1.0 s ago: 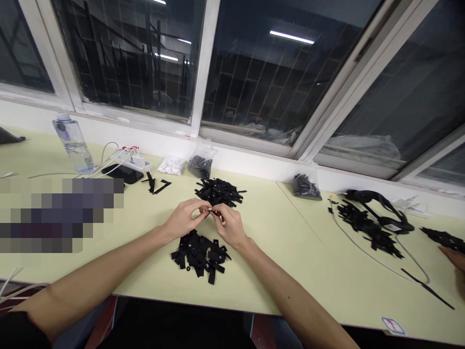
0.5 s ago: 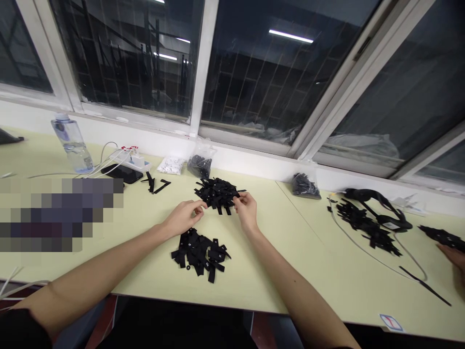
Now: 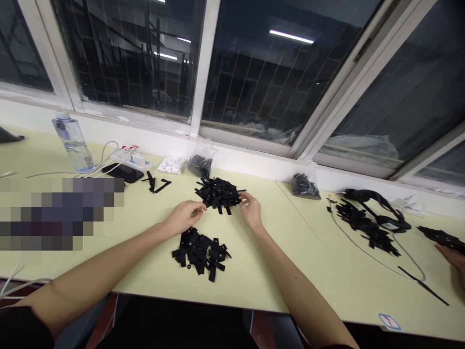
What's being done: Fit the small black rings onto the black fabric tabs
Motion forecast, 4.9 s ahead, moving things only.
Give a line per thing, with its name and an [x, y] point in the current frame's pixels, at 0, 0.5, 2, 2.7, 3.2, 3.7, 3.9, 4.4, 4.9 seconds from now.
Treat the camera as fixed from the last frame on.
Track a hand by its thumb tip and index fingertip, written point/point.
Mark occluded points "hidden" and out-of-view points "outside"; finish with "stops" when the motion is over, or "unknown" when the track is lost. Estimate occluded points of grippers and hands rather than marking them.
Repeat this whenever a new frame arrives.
black fabric tab: hidden [214, 241] [210, 211] [208, 210] [208, 212] [212, 218] [212, 218] [214, 207] [207, 208]
right hand: [243, 202]/[239, 195] [217, 244]/[210, 240] [214, 212]/[212, 212] [215, 213]/[210, 212] [208, 218]/[204, 208] [211, 214]/[209, 216] [211, 213]/[209, 215] [218, 209]/[216, 211] [212, 210]/[211, 214]

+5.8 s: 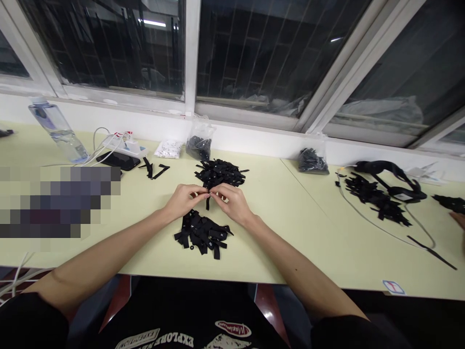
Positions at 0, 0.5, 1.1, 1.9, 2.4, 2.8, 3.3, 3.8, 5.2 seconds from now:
black fabric tab: [208, 201] [205, 199] [205, 199] [208, 197] [205, 202] [212, 193] [208, 191] [211, 193] [211, 199]
small black ring: hidden hidden [208, 193] [205, 195] [209, 206] stops
left hand: [209, 195]/[210, 195] [208, 195]/[211, 197] [208, 195]/[212, 198] [205, 199]/[207, 202] [202, 195]/[207, 198] [202, 188]/[208, 188] [209, 194]/[212, 189] [208, 196]/[208, 195] [204, 189]/[205, 190]
right hand: [214, 196]/[208, 195] [213, 198]/[207, 194] [214, 200]/[208, 197] [218, 199]/[214, 201] [216, 199]/[208, 199] [216, 193]/[212, 194] [213, 197]/[208, 193] [212, 197]/[210, 190] [209, 204]/[208, 205]

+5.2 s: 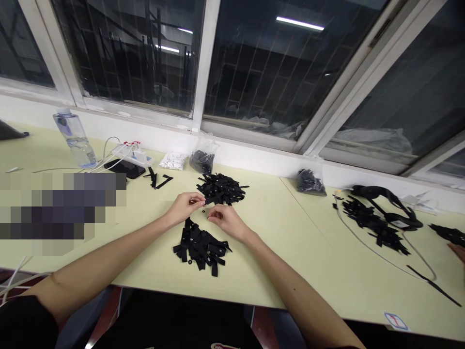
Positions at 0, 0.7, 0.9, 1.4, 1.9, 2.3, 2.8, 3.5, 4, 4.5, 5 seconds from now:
black fabric tab: [211, 213] [213, 205] [214, 205] [209, 205] [211, 205] [211, 206] [208, 212] [209, 208] [257, 190] [253, 193] [260, 192]
small black ring: [209, 218] [210, 204] [211, 204] hidden hidden hidden hidden hidden [247, 197] stops
left hand: [206, 203]/[206, 204] [210, 207]/[211, 206] [210, 208]/[212, 206] [206, 202]/[210, 200] [208, 213]/[207, 212] [207, 213]/[205, 213] [205, 205]/[202, 207] [206, 201]/[205, 202] [207, 204]/[208, 205] stops
right hand: [209, 218]/[208, 219] [213, 206]/[212, 206] [213, 206]/[215, 201] [216, 205]/[216, 205] [220, 206]/[215, 204] [222, 208]/[213, 206] [220, 213]/[208, 211] [222, 206]/[216, 205] [255, 191]/[257, 191] [252, 193]/[255, 192] [259, 192]/[262, 192]

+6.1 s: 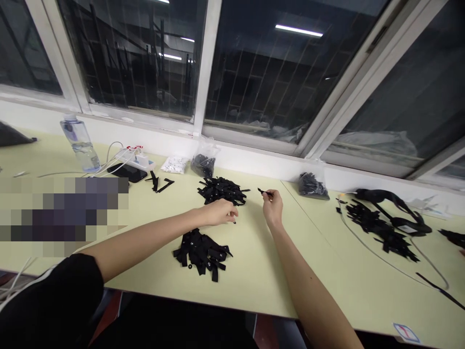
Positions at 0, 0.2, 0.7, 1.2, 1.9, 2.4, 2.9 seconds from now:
black fabric tab: [264, 192] [262, 191] [259, 192] [258, 191] [214, 212] [208, 217] [209, 215]
small black ring: [235, 223] [237, 223] hidden hidden [206, 205] [212, 209] [214, 209]
left hand: [235, 222]/[238, 221] [236, 226]/[239, 226] [232, 225]/[234, 226] [228, 227]/[227, 227] [210, 204]/[208, 206] [213, 210]/[213, 212] [214, 213]/[215, 210]
right hand: [265, 193]/[266, 193] [262, 193]/[263, 193] [260, 193]/[261, 193] [260, 192]/[260, 192] [217, 213]/[217, 214] [215, 213]/[214, 213] [217, 210]/[217, 210]

